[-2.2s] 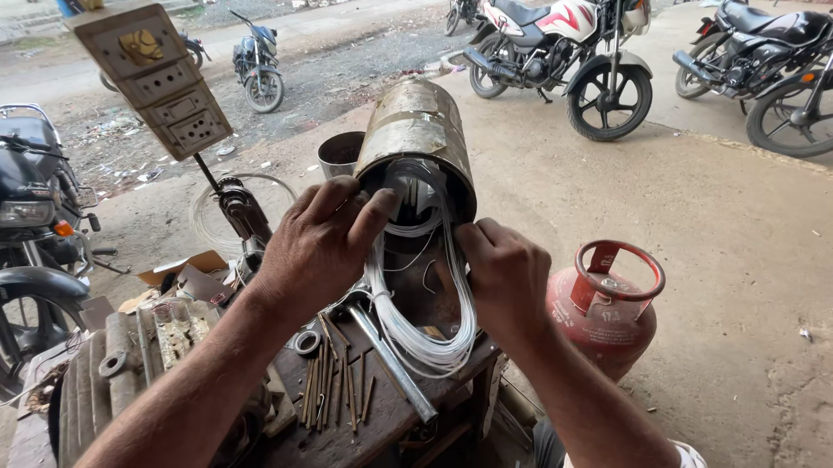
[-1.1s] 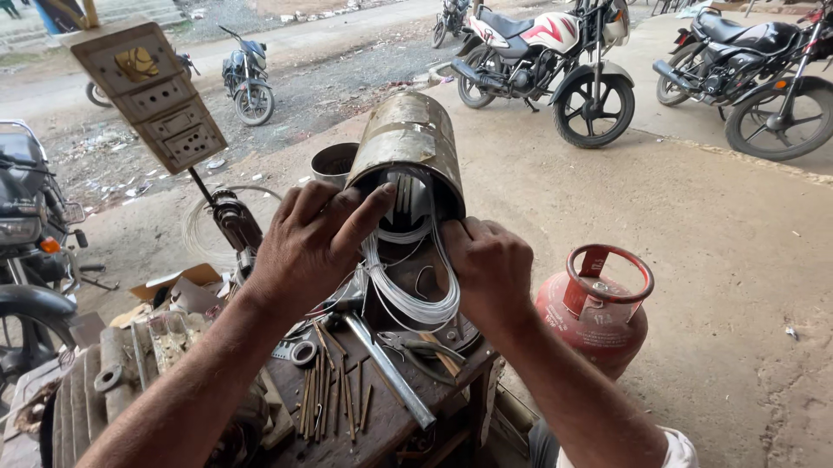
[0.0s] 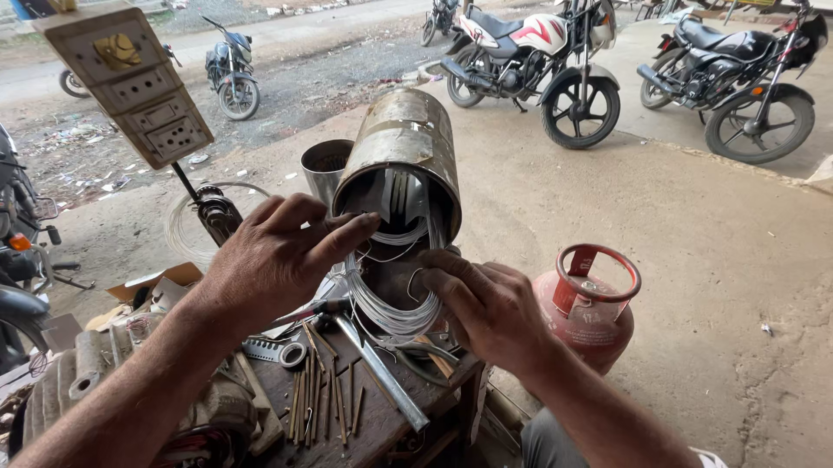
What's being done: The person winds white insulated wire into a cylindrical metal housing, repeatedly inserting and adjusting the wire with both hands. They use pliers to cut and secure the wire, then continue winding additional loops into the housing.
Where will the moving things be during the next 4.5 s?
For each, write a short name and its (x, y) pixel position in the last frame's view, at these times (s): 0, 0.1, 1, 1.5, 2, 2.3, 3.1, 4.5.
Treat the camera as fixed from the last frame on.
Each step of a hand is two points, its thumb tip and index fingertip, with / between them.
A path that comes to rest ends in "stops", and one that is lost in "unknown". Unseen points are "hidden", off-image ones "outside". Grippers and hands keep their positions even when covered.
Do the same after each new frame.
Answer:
white wire coil: (394, 299) (394, 305) (392, 271) (402, 248) (407, 240) (401, 233) (393, 219) hidden
left hand: (334, 250)/(374, 218) (337, 251)/(376, 216) (331, 234)/(371, 215) (375, 275)/(393, 237) (378, 263)/(391, 245) (377, 239)/(391, 226) (344, 235)/(328, 172) (307, 279)/(259, 227)
right hand: (432, 289)/(428, 272) (432, 279)/(422, 269) (415, 259)/(417, 258) (420, 286)/(421, 258) (424, 268)/(417, 246) (416, 248)/(418, 240) (409, 251)/(416, 218) (632, 170)/(642, 169)

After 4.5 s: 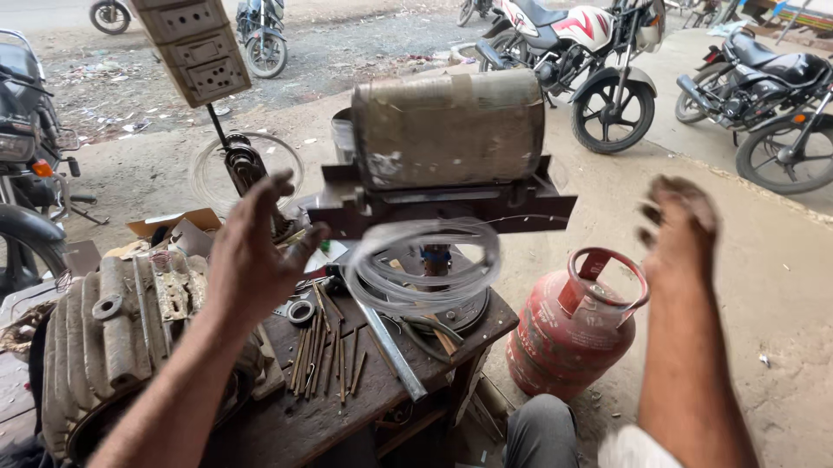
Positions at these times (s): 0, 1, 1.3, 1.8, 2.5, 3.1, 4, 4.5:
cylindrical metal motor housing: (448, 130) (432, 120) (433, 119) (436, 127) (432, 118) (434, 122) stops
left hand: (322, 233)/(283, 172) (444, 230)/(432, 204) (453, 206)/(441, 171) (435, 220)/(416, 192) (434, 215)/(419, 160) (434, 202)/(418, 183) (415, 191)/(385, 173) (431, 196)/(383, 145)
right hand: (658, 182)/(667, 182) (474, 193)/(457, 166) (492, 192)/(485, 177) (487, 199)/(470, 185) (460, 209)/(480, 196) (488, 191)/(488, 197) (487, 168)/(521, 150) (478, 185)/(482, 169)

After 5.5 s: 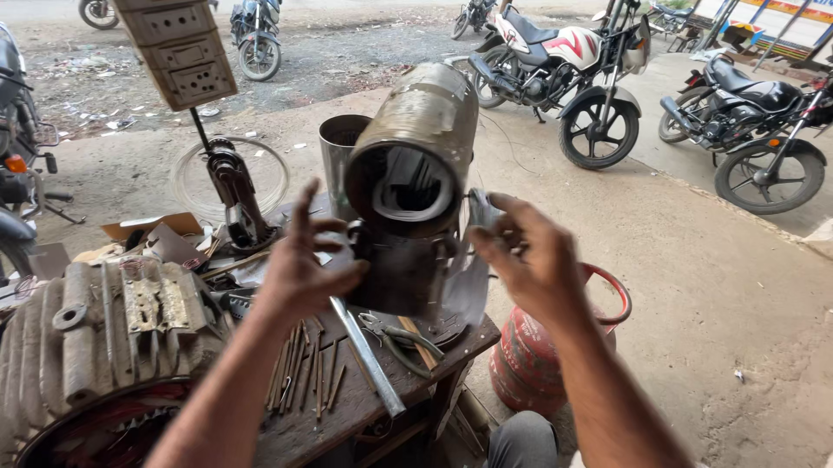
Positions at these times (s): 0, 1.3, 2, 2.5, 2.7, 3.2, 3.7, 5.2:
cylindrical metal motor housing: (414, 149) (414, 149) (414, 149) (475, 184) (449, 160) (454, 137) (434, 133) (482, 168)
white wire coil: (411, 202) (445, 221) (456, 227) (458, 207) stops
dark-handled pliers: (401, 342) (401, 342) (401, 342) (398, 339) (409, 346) (437, 366) (545, 230) (435, 379)
left hand: (360, 272)/(307, 183) (409, 231)/(472, 170) (429, 263)/(454, 206) (466, 261)/(477, 179) (477, 263)/(500, 177) (464, 224)/(485, 134) (475, 244)/(509, 115) (460, 215)/(488, 122)
right hand: (473, 239)/(490, 206) (456, 243)/(451, 213) (472, 252)/(472, 218) (391, 379)/(397, 364) (387, 354)/(396, 340) (442, 369)/(438, 379) (549, 259)/(574, 248) (437, 405)/(448, 398)

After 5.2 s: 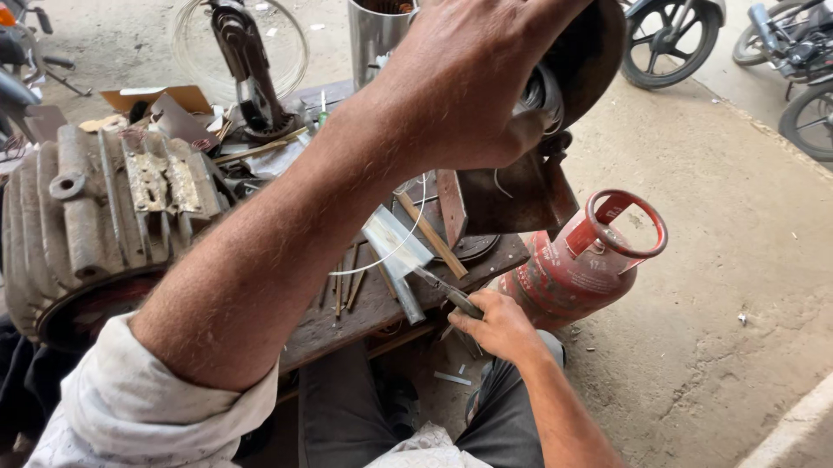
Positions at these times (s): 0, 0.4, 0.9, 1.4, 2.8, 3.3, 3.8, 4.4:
cylindrical metal motor housing: (560, 52) (521, 5) outside outside (535, 37) stops
dark-handled pliers: (453, 295) (607, 255) (581, 89) (574, 96) (717, 282) (483, 310) (467, 274) (461, 254)
translucent white plastic sheet: (394, 243) (370, 237) stops
translucent white plastic sheet: hidden hidden hidden hidden (779, 178) (430, 239) (409, 220) (376, 215)
left hand: (522, 113)/outside (492, 115)/outside (502, 134)/outside (505, 135)/outside (421, 74)/outside (314, 244)/(329, 204) (320, 298)/(335, 251) (276, 225)/(233, 184)
right hand: (453, 320)/(464, 314) (592, 285)/(599, 262) (612, 108)/(626, 104) (602, 112)/(615, 107) (657, 302)/(674, 289) (471, 341)/(471, 343) (471, 296)/(484, 285) (461, 284)/(467, 275)

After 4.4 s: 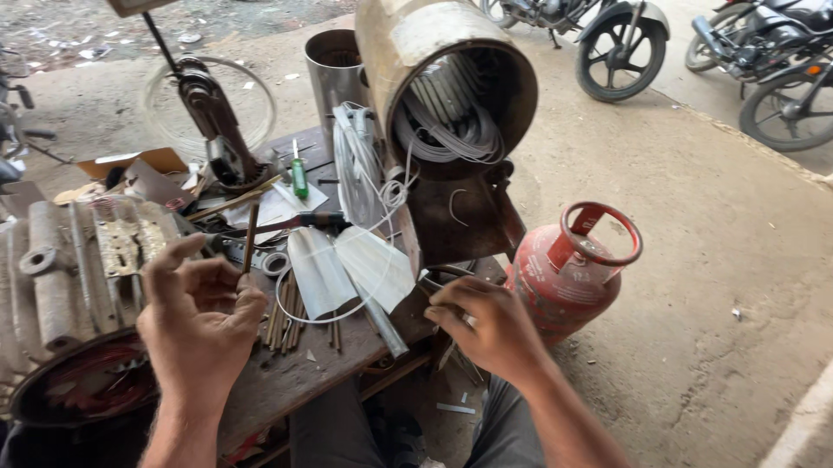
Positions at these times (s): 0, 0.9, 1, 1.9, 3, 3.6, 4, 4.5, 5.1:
cylindrical metal motor housing: (446, 81) (446, 81) (446, 81) (446, 81) (430, 58) (447, 58) stops
white wire coil: (449, 135) (478, 135) (483, 136) (477, 142) (476, 140) (450, 137) stops
thin wooden stick: (250, 239) (556, 166) (546, 159) (500, 151) hidden hidden hidden hidden hidden
thin wooden stick: hidden hidden hidden hidden hidden hidden (336, 331) (388, 346) (452, 283)
left hand: (247, 278)/(201, 245) (464, 236)/(461, 209) (479, 231)/(471, 184) (460, 228)/(463, 194) (462, 249)/(480, 192) (317, 317)/(308, 306) (337, 343)/(325, 316) (352, 375)/(338, 336) (410, 306)/(403, 251)
right hand: (433, 314)/(440, 304) (588, 194)/(600, 193) (560, 173)/(574, 170) (512, 166)/(518, 153) (548, 89)/(542, 31) (386, 354)/(388, 343) (370, 370)/(373, 351) (438, 350)/(449, 306) (473, 317)/(492, 263)

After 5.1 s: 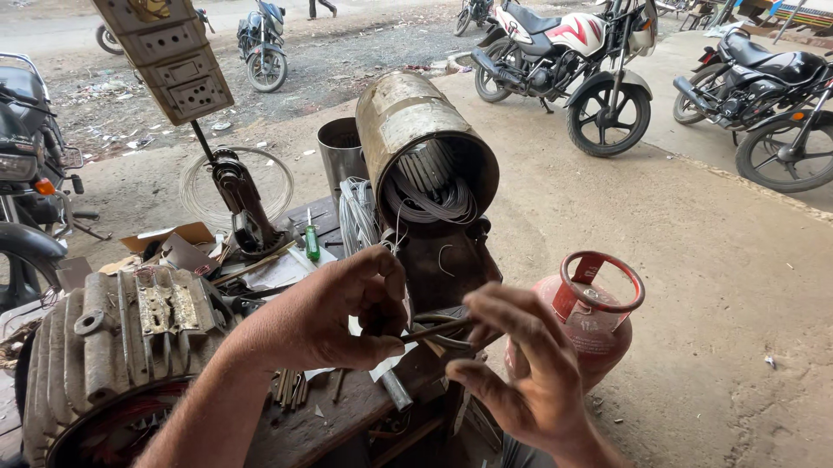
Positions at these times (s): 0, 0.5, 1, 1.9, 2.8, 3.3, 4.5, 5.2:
cylindrical metal motor housing: (424, 146) (424, 146) (427, 147) (447, 190) (426, 146) stops
white wire coil: (432, 204) (432, 204) (437, 204) (432, 205) (432, 205) (424, 212) (405, 209) (403, 211)
thin wooden stick: (436, 330) (478, 266) (461, 222) hidden hidden hidden hidden hidden
thin wooden stick: (338, 386) (338, 386) (338, 386) (339, 386) (479, 299) (462, 215) hidden hidden
left hand: (401, 352)/(394, 304) (385, 191)/(333, 148) (412, 186)/(355, 89) (322, 223)/(313, 217) (419, 189)/(364, 130) (397, 192)/(368, 119) (384, 179)/(369, 127) (397, 200)/(378, 130)
right hand: (456, 361)/(467, 310) (493, 282)/(496, 276) (479, 231)/(487, 225) (349, 391)/(333, 390) (502, 305)/(519, 276) (477, 239)/(493, 235) (423, 221)/(427, 210) (397, 226)/(409, 201)

